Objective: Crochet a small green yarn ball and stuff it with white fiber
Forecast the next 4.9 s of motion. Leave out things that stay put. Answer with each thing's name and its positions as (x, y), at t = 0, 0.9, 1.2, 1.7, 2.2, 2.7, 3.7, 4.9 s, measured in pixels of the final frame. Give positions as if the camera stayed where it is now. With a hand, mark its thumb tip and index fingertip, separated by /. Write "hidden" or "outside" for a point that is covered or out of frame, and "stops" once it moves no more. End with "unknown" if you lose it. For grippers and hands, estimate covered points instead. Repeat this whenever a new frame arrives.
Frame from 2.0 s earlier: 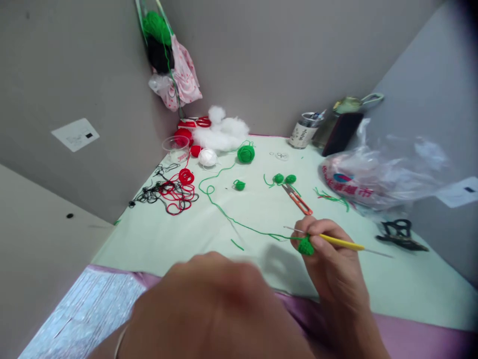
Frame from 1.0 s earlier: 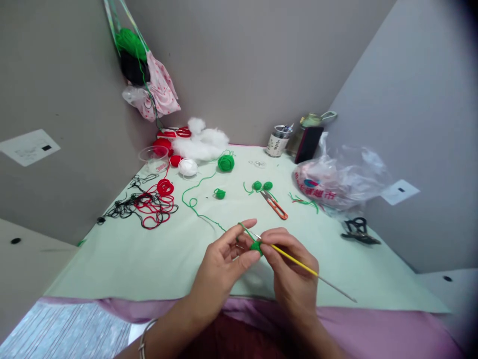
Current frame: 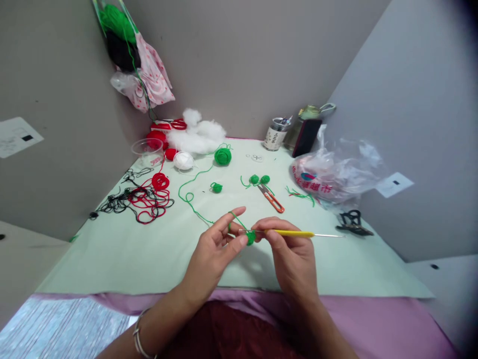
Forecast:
yellow-handled crochet hook: (293, 233) (305, 235) (311, 250) (303, 270) (281, 288) (293, 247) (285, 222) (312, 243)
small green crochet piece: (251, 237) (242, 238) (240, 238) (238, 237) (242, 242) (250, 247) (267, 230) (244, 235)
left hand: (251, 234)/(246, 208) (249, 237)/(240, 208) (244, 238)/(238, 208) (241, 239)/(237, 208) (254, 244)/(235, 206) (252, 245)/(245, 213) (255, 236)/(256, 222) (245, 229)/(247, 209)
right hand: (265, 228)/(257, 229) (278, 233)/(265, 238) (274, 241)/(262, 244) (261, 251)/(249, 252) (251, 253)/(240, 248) (262, 239)/(253, 240) (279, 217)/(269, 220) (281, 235)/(269, 235)

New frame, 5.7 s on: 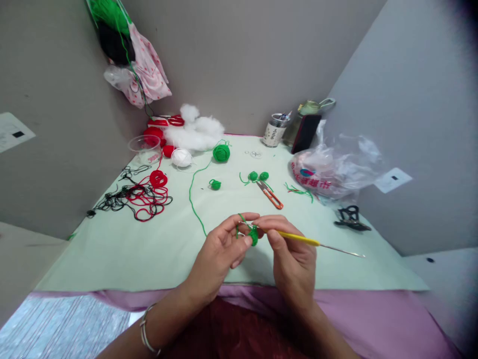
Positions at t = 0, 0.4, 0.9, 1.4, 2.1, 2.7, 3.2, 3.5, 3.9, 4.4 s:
yellow-handled crochet hook: (300, 238) (272, 281) (299, 240) (311, 240) (301, 246) (295, 228) (289, 219) (293, 269) (295, 235) (301, 230)
small green crochet piece: (252, 235) (247, 233) (248, 235) (242, 232) (246, 231) stops
left hand: (257, 233)/(260, 216) (255, 230)/(250, 205) (254, 234)/(252, 209) (246, 233)/(249, 212) (255, 230)/(248, 205) (256, 234)/(254, 214) (252, 237)/(252, 218) (250, 233)/(244, 209) (253, 231)/(250, 210) (250, 230)/(249, 212)
right hand: (268, 228)/(258, 228) (253, 241)/(242, 234) (267, 230)/(258, 229) (276, 232)/(263, 232) (261, 234)/(252, 229) (268, 223)/(258, 224) (279, 216)/(267, 225) (257, 244)/(246, 237) (270, 228)/(258, 230) (274, 226)/(263, 228)

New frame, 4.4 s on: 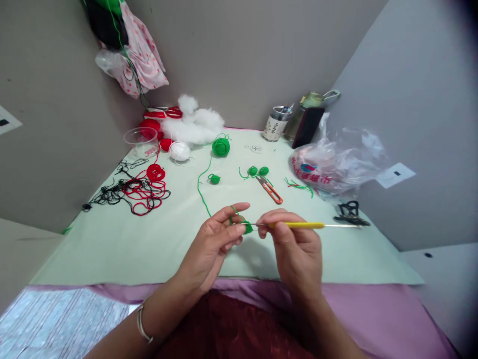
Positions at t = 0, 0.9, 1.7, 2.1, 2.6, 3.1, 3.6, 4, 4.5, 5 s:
yellow-handled crochet hook: (303, 225) (298, 256) (294, 229) (304, 227) (306, 228) (312, 230) (301, 224) (279, 272) (276, 272) (300, 226)
right hand: (275, 221)/(263, 223) (263, 235)/(251, 229) (267, 222)/(257, 224) (273, 222)/(260, 225) (276, 224)/(262, 224) (278, 224)/(268, 221) (275, 222)/(262, 225) (256, 238)/(243, 231) (256, 238)/(246, 231) (272, 221)/(262, 222)

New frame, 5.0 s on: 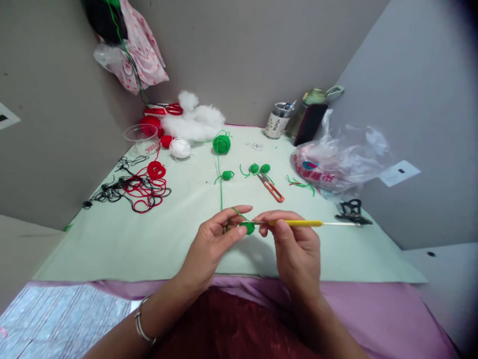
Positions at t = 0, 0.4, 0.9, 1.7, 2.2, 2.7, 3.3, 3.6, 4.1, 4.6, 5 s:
yellow-handled crochet hook: (301, 223) (299, 252) (295, 234) (299, 217) (272, 274) (283, 258) (298, 218) (303, 239) (296, 233) (301, 227) (299, 218)
right hand: (273, 219)/(262, 219) (261, 236)/(248, 231) (264, 224)/(254, 225) (278, 216)/(263, 220) (254, 239)/(241, 232) (256, 233)/(245, 228) (276, 218)/(264, 221) (263, 230)/(251, 228) (265, 224)/(254, 226) (273, 222)/(261, 224) (279, 217)/(263, 223)

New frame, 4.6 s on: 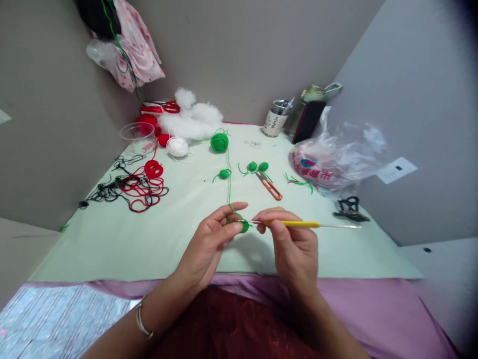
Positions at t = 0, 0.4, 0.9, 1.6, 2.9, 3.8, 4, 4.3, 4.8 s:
yellow-handled crochet hook: (300, 224) (298, 216) (306, 250) (301, 222) (279, 259) (302, 230) (270, 267) (302, 223) (300, 218)
left hand: (246, 222)/(246, 204) (246, 226)/(246, 209) (247, 223)/(247, 206) (247, 222)/(247, 204) (251, 225)/(249, 203) (247, 230)/(248, 212) (252, 232)/(245, 204) stops
right hand: (272, 220)/(259, 222) (278, 215)/(262, 221) (266, 230)/(254, 226) (272, 218)/(261, 220) (253, 234)/(242, 226) (269, 227)/(255, 227) (253, 238)/(239, 231) (276, 221)/(261, 221) (282, 218)/(266, 224)

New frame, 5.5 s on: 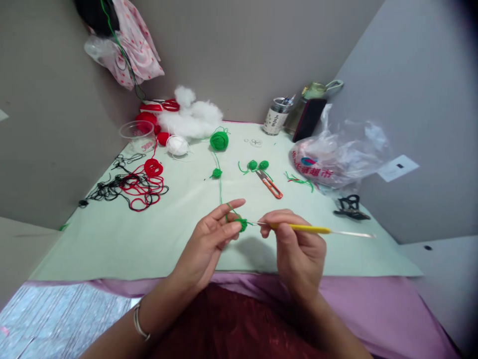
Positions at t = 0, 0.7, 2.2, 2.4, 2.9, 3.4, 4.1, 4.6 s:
yellow-handled crochet hook: (309, 228) (294, 226) (314, 226) (295, 229) (305, 225) (312, 243) (304, 223) (307, 223)
left hand: (246, 222)/(246, 202) (251, 225)/(250, 206) (244, 218)/(249, 207) (252, 227)/(253, 210) (246, 227)/(249, 213) (247, 227)/(241, 206) (248, 226)/(246, 207) (247, 227)/(247, 210)
right hand: (276, 224)/(263, 224) (266, 219)/(256, 221) (279, 220)/(266, 218) (266, 221)/(255, 220) (276, 223)/(260, 224) (274, 234)/(262, 230) (279, 219)/(265, 219) (279, 219)/(264, 220)

